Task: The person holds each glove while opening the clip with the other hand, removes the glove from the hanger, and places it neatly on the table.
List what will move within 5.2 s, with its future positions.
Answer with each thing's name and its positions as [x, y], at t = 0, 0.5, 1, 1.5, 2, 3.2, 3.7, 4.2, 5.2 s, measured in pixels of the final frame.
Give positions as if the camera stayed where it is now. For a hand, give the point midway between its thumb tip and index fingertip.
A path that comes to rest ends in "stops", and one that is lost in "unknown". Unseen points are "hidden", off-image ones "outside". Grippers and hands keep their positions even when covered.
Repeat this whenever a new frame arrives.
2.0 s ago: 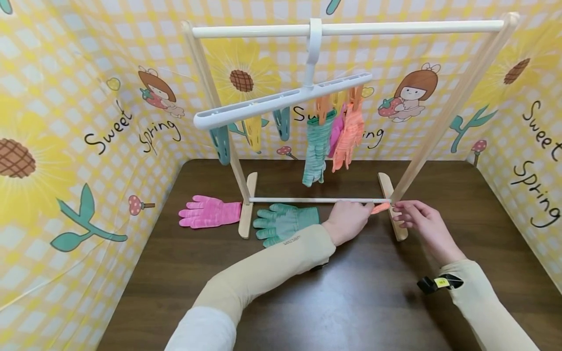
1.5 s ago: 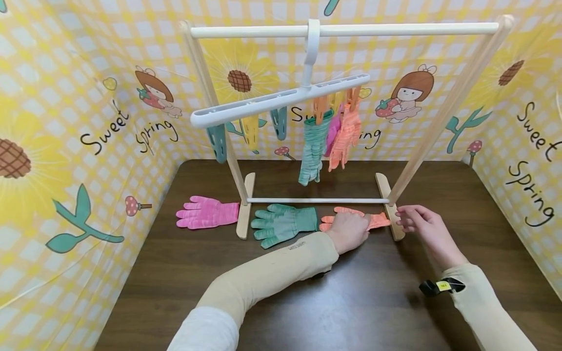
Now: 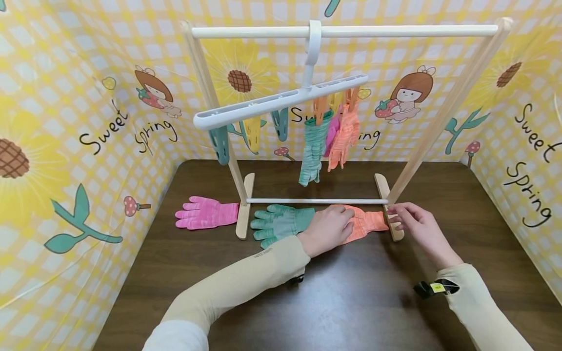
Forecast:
green glove: [313, 148] [313, 148] [313, 148] [313, 148] [315, 150] [318, 156] [322, 160] [320, 160] [313, 171]
left hand: [340, 220] [333, 207] [316, 189] [297, 153] [308, 138] [308, 133] [306, 133] [307, 137] [303, 159]
right hand: [381, 207] [373, 200] [365, 187] [353, 166] [337, 127] [311, 109] stops

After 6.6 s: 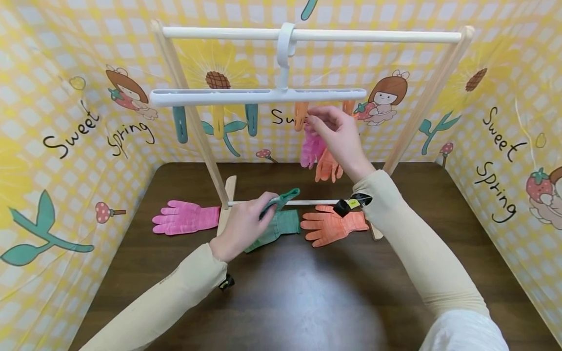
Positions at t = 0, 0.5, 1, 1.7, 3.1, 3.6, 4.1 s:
green glove: [278, 204] [281, 219] [278, 235] [269, 253] [282, 262] [273, 263] [273, 263]
left hand: [269, 202] [269, 217] [270, 235] [278, 251] [281, 247] [284, 224] [290, 200]
right hand: [298, 117] [315, 151] [327, 183] [327, 202] [335, 190] [335, 177] [336, 157]

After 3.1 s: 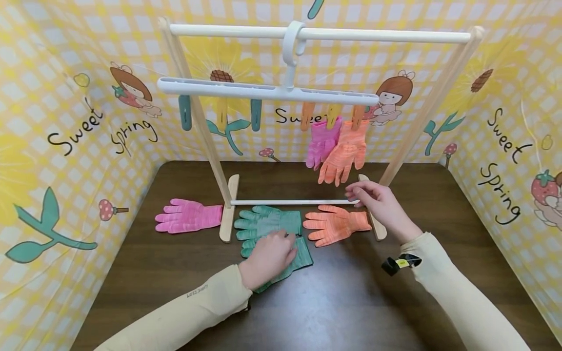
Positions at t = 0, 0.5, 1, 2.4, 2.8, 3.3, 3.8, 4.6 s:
pink glove: [321, 143] [321, 143] [321, 143] [320, 143] [319, 146] [319, 153] [319, 160] [317, 159]
left hand: [284, 247] [287, 224] [294, 200] [314, 134] [318, 136] [317, 136] [316, 139] [316, 141]
right hand: [339, 190] [339, 177] [340, 157] [330, 116] [327, 114] [326, 118] [322, 116] [320, 116]

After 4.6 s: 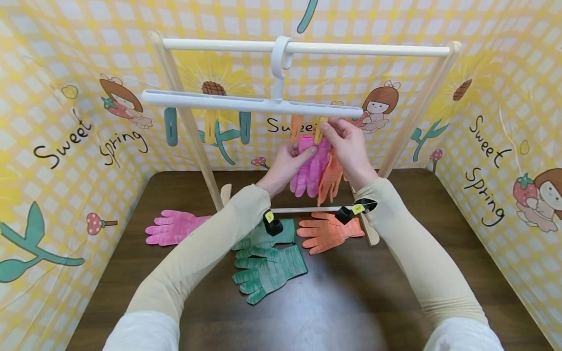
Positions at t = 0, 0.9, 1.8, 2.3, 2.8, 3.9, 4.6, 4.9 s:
pink glove: [309, 167] [292, 178] [264, 195] [239, 206] [211, 218] [184, 230] [175, 259] [178, 259]
left hand: [308, 149] [286, 162] [256, 177] [232, 191] [204, 206] [173, 226] [184, 252] [188, 258]
right hand: [311, 124] [309, 125] [311, 127] [313, 134] [315, 158] [334, 189] stops

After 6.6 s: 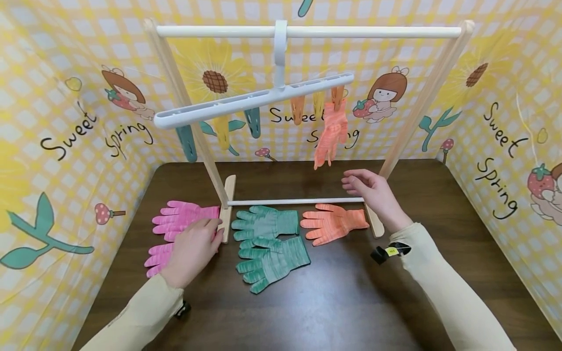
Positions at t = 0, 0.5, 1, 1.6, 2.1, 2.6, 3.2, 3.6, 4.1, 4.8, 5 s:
orange glove: [332, 135] [332, 135] [332, 135] [332, 135] [332, 135] [326, 131] [326, 135] [325, 135] [328, 140] [330, 145] [330, 148]
left hand: [214, 228] [248, 200] [274, 178] [292, 151] [308, 132] [318, 122] [325, 123] [327, 127] [330, 134] [330, 138] [329, 140]
right hand: [336, 176] [334, 157] [335, 137] [334, 119] [334, 106] [336, 100] [333, 97] [332, 101] [334, 103] stops

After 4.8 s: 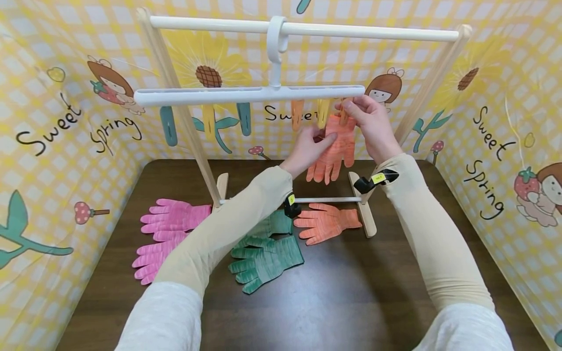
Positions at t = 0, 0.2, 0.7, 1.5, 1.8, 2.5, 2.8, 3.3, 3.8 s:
orange glove: [334, 147] [332, 149] [327, 158] [317, 173] [316, 178] [317, 199] [330, 202] [352, 227] [351, 257]
left hand: [325, 138] [324, 140] [319, 143] [310, 161] [310, 166] [311, 190] [317, 204] [331, 226] [345, 255]
right hand: [331, 103] [331, 104] [332, 105] [331, 105] [332, 105] [337, 138] [340, 157] [349, 185] [361, 197]

